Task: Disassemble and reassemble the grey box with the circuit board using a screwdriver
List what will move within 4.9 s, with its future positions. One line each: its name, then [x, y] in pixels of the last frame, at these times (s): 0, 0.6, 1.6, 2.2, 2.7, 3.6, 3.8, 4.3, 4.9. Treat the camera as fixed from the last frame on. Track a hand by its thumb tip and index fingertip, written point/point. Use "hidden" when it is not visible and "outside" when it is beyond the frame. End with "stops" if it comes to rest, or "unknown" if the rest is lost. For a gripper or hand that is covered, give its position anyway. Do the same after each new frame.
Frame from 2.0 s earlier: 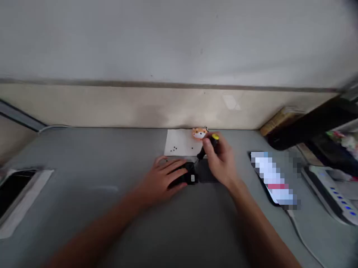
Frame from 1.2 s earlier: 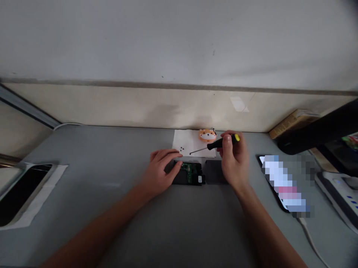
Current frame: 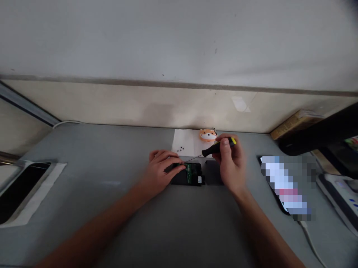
black and yellow screwdriver: [214, 149] [213, 150] [201, 152] [193, 146] [193, 151] [192, 152] [191, 153] [193, 152] [197, 149]
left hand: [183, 163]/[182, 164] [182, 163]/[182, 166] [176, 162]/[180, 165] stops
right hand: [222, 137]/[216, 142] [221, 139]/[215, 143] [199, 147]/[201, 149] [187, 135]/[196, 140] [191, 138]/[197, 144] [185, 145]/[192, 149] [184, 146]/[191, 151] [186, 145]/[193, 150] [189, 136]/[192, 140]

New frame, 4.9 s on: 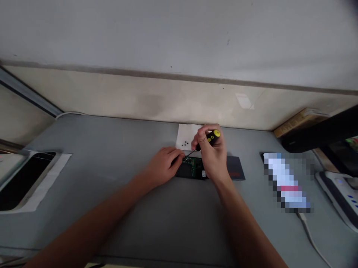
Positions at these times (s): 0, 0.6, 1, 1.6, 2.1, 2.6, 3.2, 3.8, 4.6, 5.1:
black and yellow screwdriver: [205, 142] [205, 144] [205, 144] [209, 145] [209, 144] [207, 143] [202, 140] [202, 144] [233, 171] [220, 172]
grey vented box cover: [233, 167] [233, 167] [233, 167] [233, 167] [233, 167] [233, 167] [233, 167] [233, 167] [222, 169] [208, 172]
left hand: [182, 155]/[184, 159] [182, 155]/[184, 159] [182, 155]/[185, 158] [183, 155]/[185, 159] [183, 155]/[185, 159] [182, 156]/[185, 158] [181, 157]/[185, 158] [181, 158]/[185, 159] [179, 179]/[189, 156] [182, 180]/[190, 154]
right hand: [198, 129]/[200, 134] [203, 128]/[207, 137] [206, 127]/[209, 136] [208, 126]/[212, 136] [210, 126]/[208, 137] [222, 123]/[209, 134] [218, 124]/[202, 131] [211, 126]/[208, 136] [231, 183]/[222, 164] [215, 185]/[208, 168]

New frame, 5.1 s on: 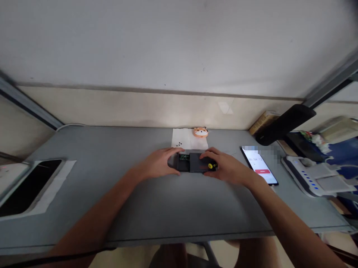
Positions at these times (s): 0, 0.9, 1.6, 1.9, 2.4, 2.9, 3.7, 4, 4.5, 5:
black and yellow screwdriver: [209, 162] [205, 142] [214, 142] [210, 144] [210, 145] [203, 142] [219, 142] [221, 144] stops
grey box base with circuit board: [183, 162] [191, 162] [191, 154] [191, 153] [191, 153] [189, 154] [191, 155] stops
grey vented box cover: [199, 162] [193, 160] [191, 151] [191, 149] [191, 149] [189, 150] [191, 152] stops
left hand: [178, 173]/[184, 151] [183, 169]/[185, 154] [178, 150]/[182, 157] [175, 151]/[181, 146] [178, 153]/[182, 153] [173, 155]/[179, 156] [184, 156]/[192, 154] [188, 156]/[194, 155] [190, 158]/[197, 156] [188, 158]/[197, 156]
right hand: [205, 173]/[199, 161] [211, 133]/[204, 142] [224, 128]/[216, 140] [219, 129]/[210, 143] [217, 130]/[210, 143] [207, 133]/[201, 142] [226, 131]/[223, 139] [226, 133]/[224, 141] [226, 135]/[225, 141] [229, 135]/[227, 140]

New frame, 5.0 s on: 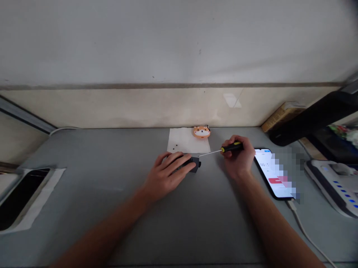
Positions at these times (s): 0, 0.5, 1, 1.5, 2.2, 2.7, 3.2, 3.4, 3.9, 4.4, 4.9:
black and yellow screwdriver: [228, 148] [227, 148] [206, 146] [207, 144] [214, 144] [220, 147] [211, 151] stops
grey vented box cover: [189, 162] [184, 161] [192, 165] [189, 159] [189, 171] [190, 168] stops
left hand: [184, 167]/[194, 165] [170, 164]/[178, 158] [177, 171]/[182, 167] [174, 164]/[178, 161] [182, 185]/[184, 159] [176, 161]/[180, 166] [168, 157]/[177, 156] [168, 161]/[177, 158] [167, 162]/[177, 160] [167, 163]/[177, 159] [167, 163]/[178, 162]
right hand: [235, 137]/[233, 144] [235, 137]/[234, 144] [209, 138]/[204, 145] [214, 135]/[205, 143] [222, 132]/[213, 141] [229, 133]/[224, 143] [218, 140]/[214, 148] [217, 140]/[211, 149] [217, 140]/[214, 149] [216, 142]/[212, 149] [218, 140]/[214, 148]

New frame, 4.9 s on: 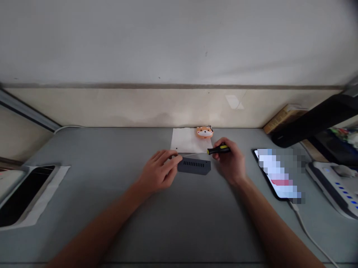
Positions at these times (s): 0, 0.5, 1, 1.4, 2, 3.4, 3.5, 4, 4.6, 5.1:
black and yellow screwdriver: [215, 150] [201, 151] [222, 146] [228, 150] [227, 151] [227, 151] [227, 151] [228, 150] [223, 151] [224, 150]
grey box base with circuit board: [194, 167] [194, 167] [187, 165] [189, 166] [190, 166] [190, 166] [190, 166] [189, 165] [190, 168] [180, 168]
grey vented box cover: [194, 166] [194, 166] [187, 165] [189, 165] [190, 165] [190, 165] [190, 165] [189, 164] [190, 167] [180, 167]
left hand: [172, 162]/[183, 161] [172, 162]/[184, 160] [172, 165]/[180, 163] [183, 168]/[194, 160] [184, 167]/[195, 159] [184, 166]/[194, 160] [184, 166]/[193, 161] [184, 168]/[194, 163] [184, 169]/[195, 162] [167, 155]/[173, 159]
right hand: [222, 140]/[218, 148] [203, 144]/[200, 150] [231, 138]/[230, 144] [235, 141]/[235, 147] [234, 141]/[235, 147] [236, 141]/[235, 148] [236, 141]/[235, 148] [236, 142]/[236, 148] [228, 143]/[229, 147] [231, 145]/[232, 148]

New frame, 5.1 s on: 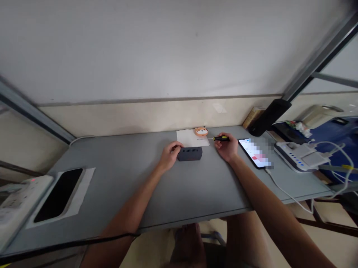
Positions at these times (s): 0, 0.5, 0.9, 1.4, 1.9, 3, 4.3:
black and yellow screwdriver: [218, 138] [218, 138] [217, 139] [216, 138] [220, 138] [216, 155] [216, 148]
left hand: [179, 146]/[183, 150] [181, 148]/[182, 151] [181, 146]/[182, 150] [182, 146]/[183, 150] [185, 153]/[183, 148] [187, 153]/[189, 151] [194, 157]/[196, 158]
right hand: [222, 134]/[223, 136] [222, 134]/[222, 136] [223, 133]/[222, 136] [221, 133]/[222, 136] [227, 127]/[224, 135] [214, 147]/[215, 160] [222, 137]/[218, 146]

